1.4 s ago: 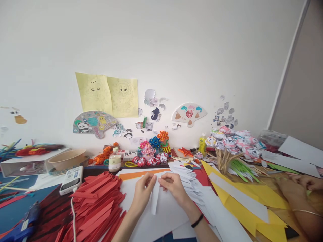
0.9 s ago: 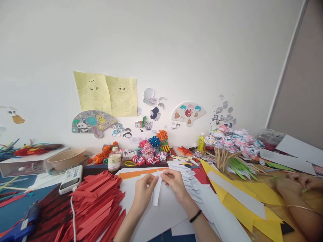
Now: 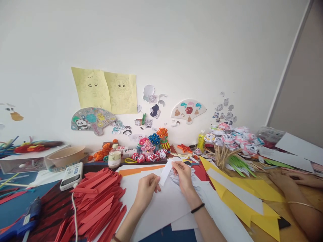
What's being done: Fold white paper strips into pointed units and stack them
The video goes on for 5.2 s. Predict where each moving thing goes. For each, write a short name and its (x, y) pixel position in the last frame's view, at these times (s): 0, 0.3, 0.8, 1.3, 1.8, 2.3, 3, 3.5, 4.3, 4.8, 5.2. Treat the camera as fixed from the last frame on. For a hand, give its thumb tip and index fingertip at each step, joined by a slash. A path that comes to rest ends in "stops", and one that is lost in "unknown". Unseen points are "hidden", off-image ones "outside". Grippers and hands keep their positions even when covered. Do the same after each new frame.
white paper strip: (166, 173) (163, 170) (157, 180) (157, 184) (159, 183) (160, 186) (160, 187) stops
left hand: (160, 175)/(160, 184) (157, 173)/(158, 185) (154, 172)/(153, 172) (151, 175)/(153, 169) (154, 172)/(153, 171) (156, 175)/(154, 176) (153, 174)/(154, 176) (154, 173)/(154, 176) (154, 175)/(153, 180) (151, 177)/(153, 183) (153, 178)/(153, 185)
right hand: (172, 163)/(172, 167) (168, 164)/(165, 162) (157, 175)/(153, 176) (155, 178)/(155, 179) (156, 176)/(157, 182) (157, 176)/(164, 184) (157, 177)/(168, 182) (156, 178)/(167, 182) (156, 179)/(166, 185) (157, 179)/(170, 181) (158, 178)/(171, 181)

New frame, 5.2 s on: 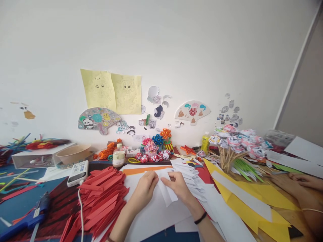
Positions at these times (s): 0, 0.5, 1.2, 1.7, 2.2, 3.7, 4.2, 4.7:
white paper strip: (166, 188) (166, 189) (161, 167) (161, 169) (166, 167) (164, 169) (164, 170) (163, 173)
left hand: (157, 177)/(157, 184) (158, 178)/(158, 182) (155, 171)/(154, 174) (162, 180)/(161, 182) (157, 181)/(164, 173) (157, 174)/(158, 179) (157, 174)/(157, 183) (155, 173)/(154, 181)
right hand: (162, 178)/(175, 181) (162, 181)/(174, 183) (163, 173)/(162, 174) (163, 173)/(164, 177) (166, 174)/(169, 181) (158, 180)/(157, 180) (159, 178)/(157, 182) (159, 180)/(158, 184)

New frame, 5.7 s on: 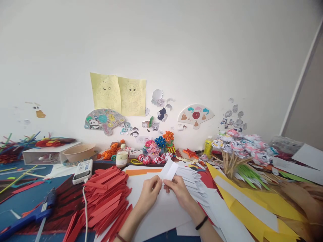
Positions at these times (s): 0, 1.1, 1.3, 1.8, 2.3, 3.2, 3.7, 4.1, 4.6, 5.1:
white paper strip: (168, 172) (162, 188) (163, 186) (166, 186) (166, 186) (162, 186) (163, 187) stops
left hand: (162, 179)/(160, 189) (158, 175)/(158, 176) (158, 177)/(159, 176) (157, 180)/(163, 177) (158, 180)/(164, 177) (160, 176)/(158, 179) (161, 177)/(158, 179) (160, 176)/(160, 179) stops
right hand: (164, 180)/(165, 187) (160, 187)/(159, 187) (160, 183)/(164, 189) (163, 178)/(165, 187) (164, 177)/(170, 186) (160, 183)/(169, 189) (161, 182)/(173, 186) (163, 180)/(174, 186) (161, 184)/(169, 190) (162, 181)/(170, 189)

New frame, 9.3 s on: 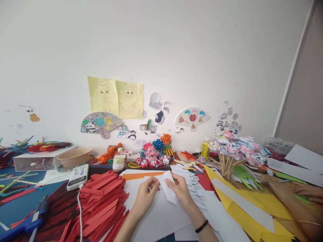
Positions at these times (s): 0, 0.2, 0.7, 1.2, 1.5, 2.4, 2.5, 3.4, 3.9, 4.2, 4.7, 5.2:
white paper strip: (167, 187) (166, 191) (162, 174) (164, 176) (163, 174) (168, 174) (168, 174) (166, 174) stops
left hand: (160, 182)/(161, 187) (160, 182)/(159, 183) (158, 179)/(154, 183) (162, 183)/(159, 184) (162, 184)/(160, 185) (159, 183)/(159, 186) (159, 183)/(159, 186) (160, 185)/(161, 190) (160, 186)/(161, 191) (159, 189)/(160, 193) (156, 188)/(157, 191) (159, 182)/(160, 185)
right hand: (166, 179)/(167, 182) (161, 184)/(165, 190) (162, 181)/(161, 183) (163, 181)/(166, 188) (165, 178)/(163, 184) (162, 182)/(164, 187) (162, 183)/(164, 187) (162, 184)/(162, 187) (161, 186)/(162, 189) (160, 188)/(162, 191) (161, 188)/(163, 190) (162, 186)/(161, 189)

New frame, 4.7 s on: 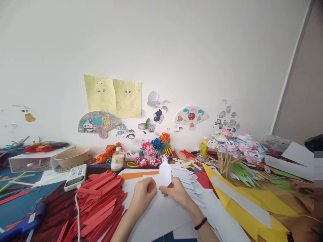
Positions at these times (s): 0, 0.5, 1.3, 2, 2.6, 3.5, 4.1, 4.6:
left hand: (154, 187)/(155, 190) (157, 181)/(158, 184) (154, 184)/(160, 184) (156, 179)/(155, 176) (156, 179)/(155, 184) (157, 180)/(155, 184) (161, 183)/(160, 189) (162, 183)/(161, 189)
right hand: (159, 187)/(161, 189) (161, 185)/(160, 188) (164, 178)/(165, 189) (159, 183)/(158, 185) (159, 183)/(158, 186) (160, 183)/(161, 188) (161, 180)/(162, 184) (164, 176)/(166, 181)

